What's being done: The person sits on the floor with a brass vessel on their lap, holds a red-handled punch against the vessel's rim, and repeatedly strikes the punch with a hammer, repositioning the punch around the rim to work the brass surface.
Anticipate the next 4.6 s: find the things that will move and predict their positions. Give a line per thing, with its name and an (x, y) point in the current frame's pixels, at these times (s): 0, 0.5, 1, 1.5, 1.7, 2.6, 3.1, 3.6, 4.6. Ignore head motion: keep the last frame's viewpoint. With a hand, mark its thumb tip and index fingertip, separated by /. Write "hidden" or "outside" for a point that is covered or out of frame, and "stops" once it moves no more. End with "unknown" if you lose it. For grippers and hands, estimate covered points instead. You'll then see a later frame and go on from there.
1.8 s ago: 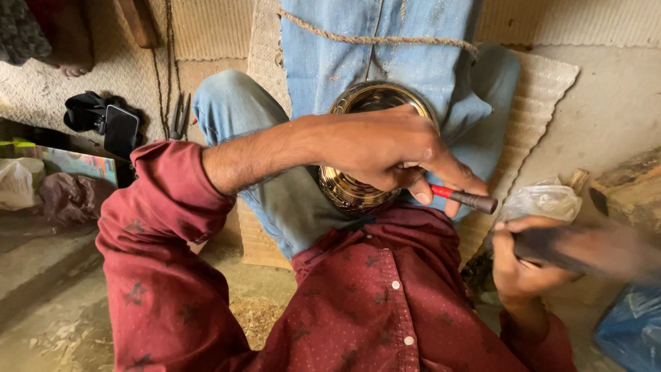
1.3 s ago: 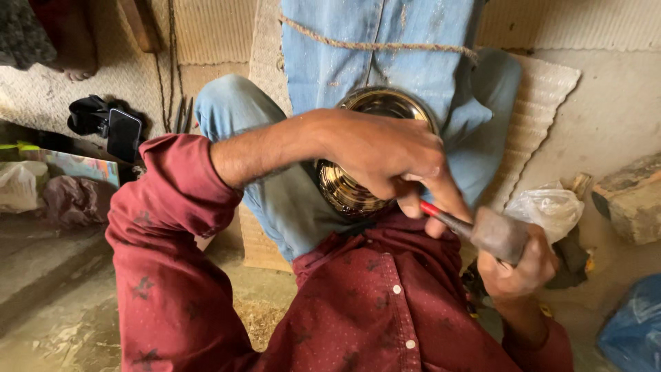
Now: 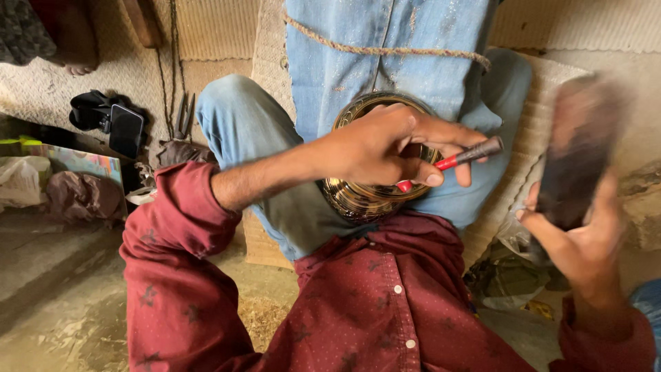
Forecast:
red-handled punch: (452, 161) (443, 143) (450, 162) (464, 178) (463, 185) (443, 222) (458, 172) (453, 182) (452, 169)
dark wooden mallet: (574, 165) (590, 127) (588, 171) (549, 206) (560, 224) (578, 310) (559, 233) (591, 248) (591, 181)
left hand: (439, 185)/(492, 141) (433, 168)/(462, 113) (438, 177)/(473, 131) (430, 185)/(503, 167) (432, 191)/(504, 180) (414, 218)/(483, 240) (433, 198)/(501, 176) (428, 204)/(490, 190) (436, 189)/(494, 156)
right hand: (528, 206)/(564, 171) (543, 190)/(578, 141) (547, 203)/(593, 163) (525, 238)/(594, 213) (514, 238)/(597, 225) (512, 249)/(537, 254) (500, 229)/(581, 235) (539, 236)/(619, 227) (521, 216)/(550, 196)

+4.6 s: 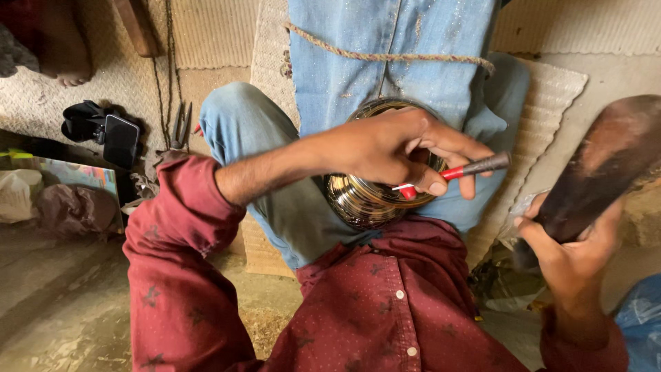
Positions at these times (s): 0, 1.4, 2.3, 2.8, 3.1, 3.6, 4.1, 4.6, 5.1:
red-handled punch: (455, 173) (461, 200) (441, 233) (456, 168) (454, 175) (457, 184) (457, 179) (455, 161) (444, 155)
dark wooden mallet: (589, 181) (566, 225) (562, 308) (561, 221) (555, 206) (588, 247) (577, 195) (554, 170) (634, 156)
left hand: (440, 192)/(497, 159) (437, 215)/(501, 192) (415, 232)/(480, 258) (439, 194)/(494, 154) (435, 198)/(496, 161) (436, 208)/(500, 188) (441, 203)/(502, 176) (447, 186)/(503, 135) (438, 183)/(465, 124)
right hand: (521, 217)/(549, 196) (538, 243)/(574, 239) (533, 259)/(552, 257) (512, 232)/(586, 226) (512, 224)/(581, 210) (541, 234)/(640, 230) (526, 223)/(590, 187) (532, 210)/(576, 169) (564, 194)/(588, 183)

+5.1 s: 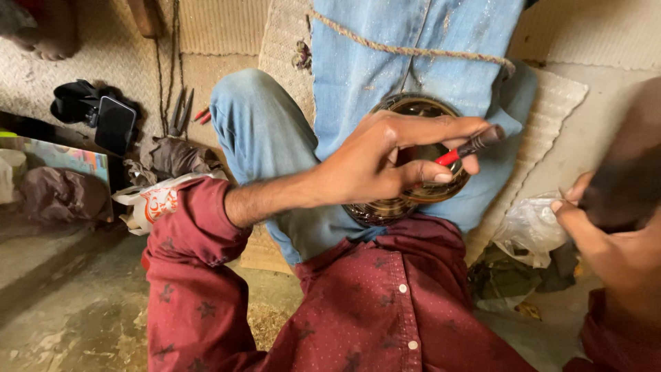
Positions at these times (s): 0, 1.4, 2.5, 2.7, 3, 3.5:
red-handled punch: (458, 154) (448, 232) (470, 192) (470, 189) (466, 177) (449, 148)
dark wooden mallet: (630, 165) (589, 326) (563, 222) (587, 231) (558, 197) (617, 148)
left hand: (448, 182)/(482, 124) (423, 227)/(490, 256) (442, 211)/(516, 200) (444, 208)/(518, 193) (449, 199)/(511, 173) (438, 176)/(473, 119)
right hand: (561, 200)/(586, 189) (526, 262)/(571, 278) (534, 235)/(581, 230) (528, 230)/(587, 213) (522, 226)/(570, 201) (550, 198)/(571, 189)

